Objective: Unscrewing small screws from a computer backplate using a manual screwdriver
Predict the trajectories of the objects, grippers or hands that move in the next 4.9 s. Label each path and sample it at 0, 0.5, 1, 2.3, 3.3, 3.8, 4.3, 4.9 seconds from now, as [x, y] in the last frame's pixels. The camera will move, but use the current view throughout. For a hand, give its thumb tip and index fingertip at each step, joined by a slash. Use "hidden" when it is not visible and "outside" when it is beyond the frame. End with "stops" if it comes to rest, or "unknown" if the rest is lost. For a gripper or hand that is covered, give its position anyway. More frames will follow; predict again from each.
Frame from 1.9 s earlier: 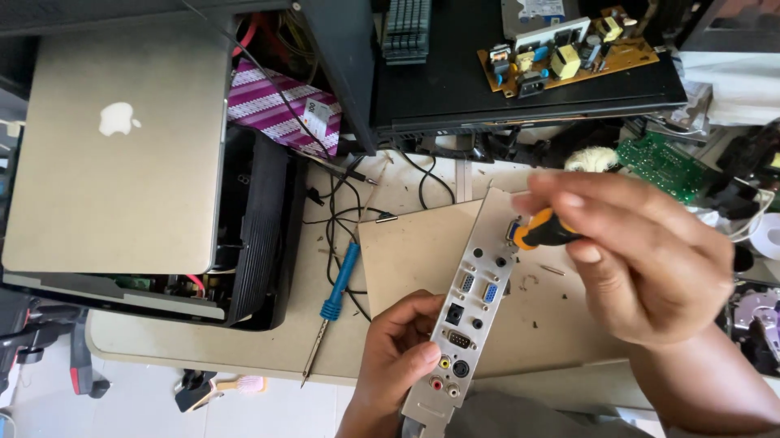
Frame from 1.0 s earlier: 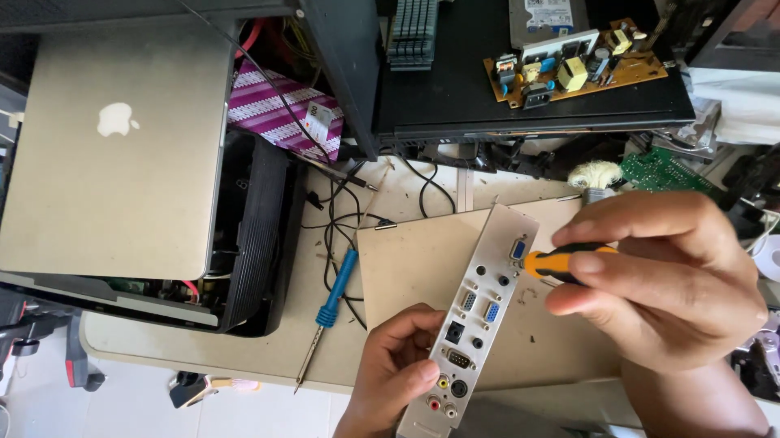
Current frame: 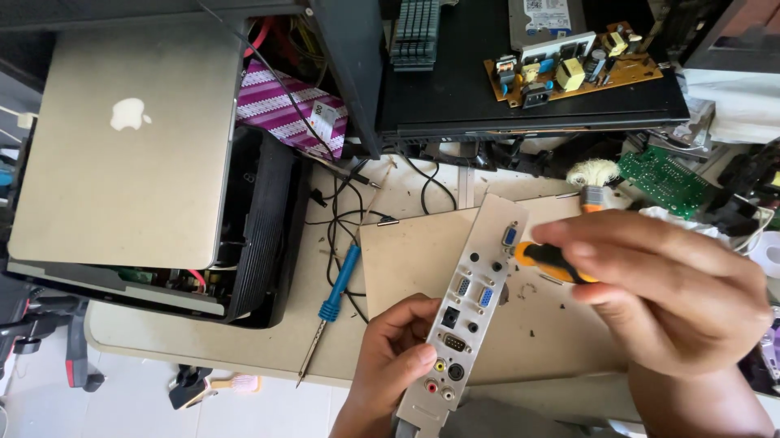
circuit board with silver port backplate: [467, 309] [480, 315] [480, 315] [471, 311] [476, 314] [479, 313] stops
orange and black screwdriver: [555, 260] [577, 260] [563, 265] [563, 254] [574, 252] [573, 251] [585, 253] [571, 236]
left hand: [435, 347]/[447, 309] [445, 354]/[459, 312] [447, 357]/[460, 314] [437, 349]/[451, 309] [445, 353]/[458, 313] stops
right hand: [593, 296]/[578, 255] [567, 293]/[589, 256] [571, 310]/[580, 248] [590, 287]/[578, 233] [548, 277]/[602, 224] [553, 263]/[596, 227] [535, 271]/[532, 243] [518, 263]/[530, 231]

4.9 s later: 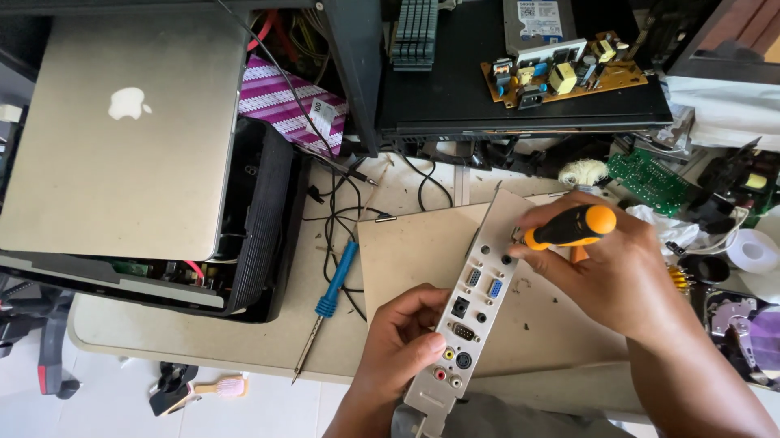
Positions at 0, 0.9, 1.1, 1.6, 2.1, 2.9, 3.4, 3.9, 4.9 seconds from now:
circuit board with silver port backplate: [477, 299] [519, 273] [531, 279] [514, 291] [432, 268] [452, 257] [467, 254] [470, 264] [466, 265]
orange and black screwdriver: [565, 227] [713, 293] [717, 279] [710, 392] [609, 271] [553, 286] [633, 321] [572, 319] [541, 304]
left hand: [443, 337]/[454, 300] [515, 377]/[495, 327] [530, 370]/[511, 322] [494, 371]/[477, 325] [423, 315]/[421, 272] [437, 297]/[437, 261] [449, 297]/[451, 257] [451, 305]/[454, 264] [447, 304]/[451, 265]
right hand: [515, 255]/[526, 224] [576, 253]/[623, 259] [601, 250]/[636, 249] [562, 302]/[600, 297] [559, 272]/[563, 251] [518, 286]/[523, 279] [580, 323]/[583, 295] [523, 335]/[522, 304] [500, 327]/[498, 293]

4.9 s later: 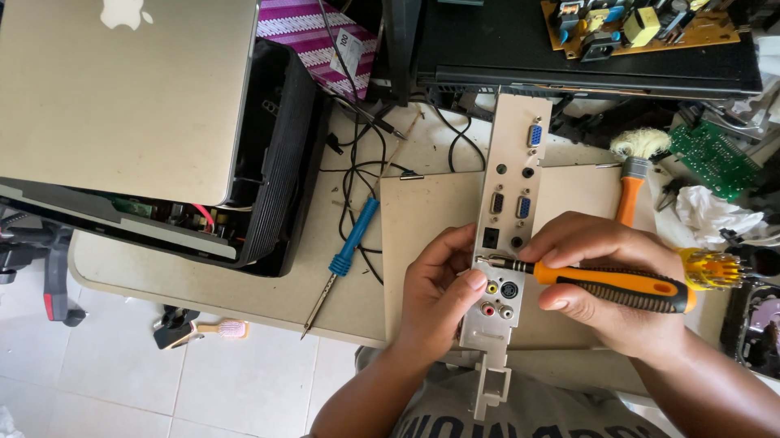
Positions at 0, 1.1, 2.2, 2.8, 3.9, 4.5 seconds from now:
orange and black screwdriver: [604, 283] [602, 280] [643, 283] [572, 293] [575, 288] [682, 214]
left hand: [481, 272]/[485, 230] [481, 279]/[467, 236] [469, 276]/[474, 268] [468, 269]/[475, 257] [480, 273]/[494, 245] [491, 276]/[492, 233]
right hand: [551, 304]/[550, 266] [550, 296]/[550, 262] [568, 265]/[572, 258] [512, 278]/[514, 262] [519, 271]/[517, 259] [700, 248]/[674, 180]

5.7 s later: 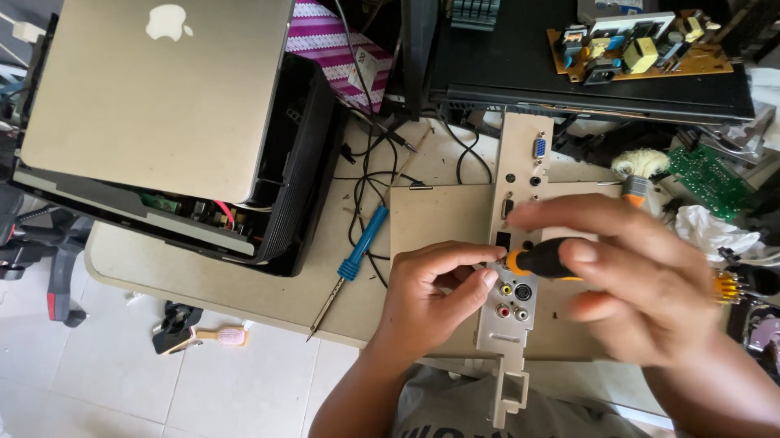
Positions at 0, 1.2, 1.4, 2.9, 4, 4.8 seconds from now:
circuit board with silver port backplate: [517, 231] [538, 232] [539, 234] [484, 224] stops
orange and black screwdriver: [551, 258] [548, 282] [610, 290] [529, 287] [543, 294] [541, 290]
left hand: [494, 272]/[503, 253] [514, 272]/[527, 249] [509, 273]/[519, 238] [470, 285]/[478, 238] [475, 284]/[477, 232] [475, 282]/[476, 229]
right hand: [587, 317]/[569, 249] [577, 312]/[568, 287] [633, 365]/[631, 299] [517, 294]/[519, 267] [522, 295]/[521, 276] [510, 297]/[525, 268]

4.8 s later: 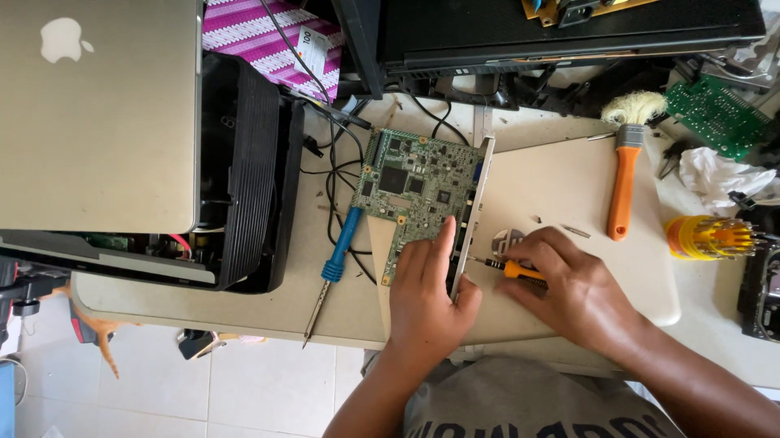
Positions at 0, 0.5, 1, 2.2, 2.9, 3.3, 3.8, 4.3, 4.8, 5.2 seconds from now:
circuit board with silver port backplate: [457, 211] [456, 210] [455, 209] [456, 208] [416, 218] [411, 222] [464, 223] [464, 219] [475, 217] [495, 225]
orange and black screwdriver: [529, 274] [530, 271] [526, 268] [501, 259] [629, 233] [636, 230] [648, 225] [602, 257] [642, 246] [653, 248]
small black screw: hidden hidden hidden hidden [554, 290] [554, 290] [554, 290] [554, 290] [556, 280] [503, 290]
left hand: [457, 275]/[449, 220] [458, 276]/[450, 220] [458, 274]/[449, 217] [458, 292]/[458, 235] [407, 291]/[381, 237] [401, 309]/[367, 244] [444, 312]/[424, 234] [444, 304]/[424, 231] [452, 302]/[434, 229] [467, 314]/[450, 231]
right hand: [498, 285]/[509, 252] [512, 275]/[511, 256] [506, 271]/[506, 256] [501, 272]/[493, 249] [610, 237]/[598, 197] [603, 241]/[627, 214] [629, 234]/[673, 198] [585, 270]/[595, 226] [627, 262]/[659, 207] [654, 285]/[696, 202]

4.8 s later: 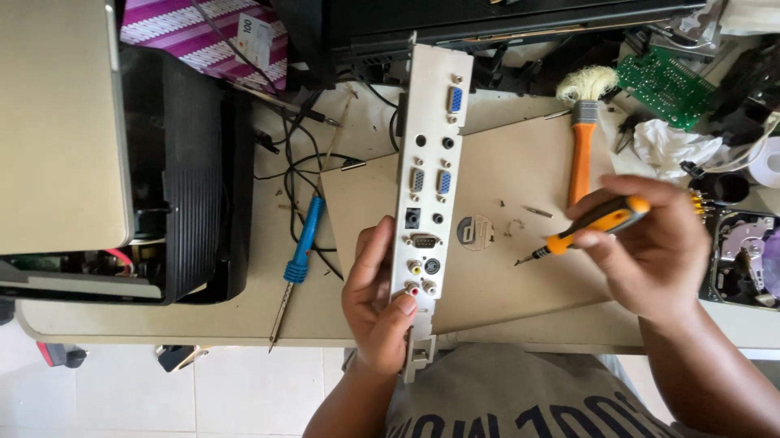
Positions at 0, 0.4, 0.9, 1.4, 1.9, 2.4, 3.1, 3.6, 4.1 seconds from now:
circuit board with silver port backplate: [427, 207] [445, 214] [441, 215] [448, 215] [447, 215] [426, 210] [420, 209] [417, 207] [417, 196]
orange and black screwdriver: [595, 224] [596, 227] [577, 227] [568, 271] [542, 277] [517, 261] [534, 293] [526, 288] [570, 259]
small black screw: [518, 263] [460, 279] [445, 264] [448, 266] hidden hidden hidden hidden hidden
left hand: [408, 296]/[387, 222] [421, 309]/[401, 223] [418, 310]/[402, 225] [426, 307]/[404, 229] [419, 307]/[437, 259] [380, 290]/[420, 258] [379, 289]/[405, 255] [375, 293]/[388, 244] [376, 277]/[376, 226]
right hand: [581, 240]/[609, 184] [597, 265]/[635, 176] [566, 263]/[615, 182] [553, 307]/[608, 228] [548, 316]/[579, 237] [527, 293]/[564, 217] [534, 301]/[531, 298] [541, 292]/[524, 283] [578, 263]/[576, 259]

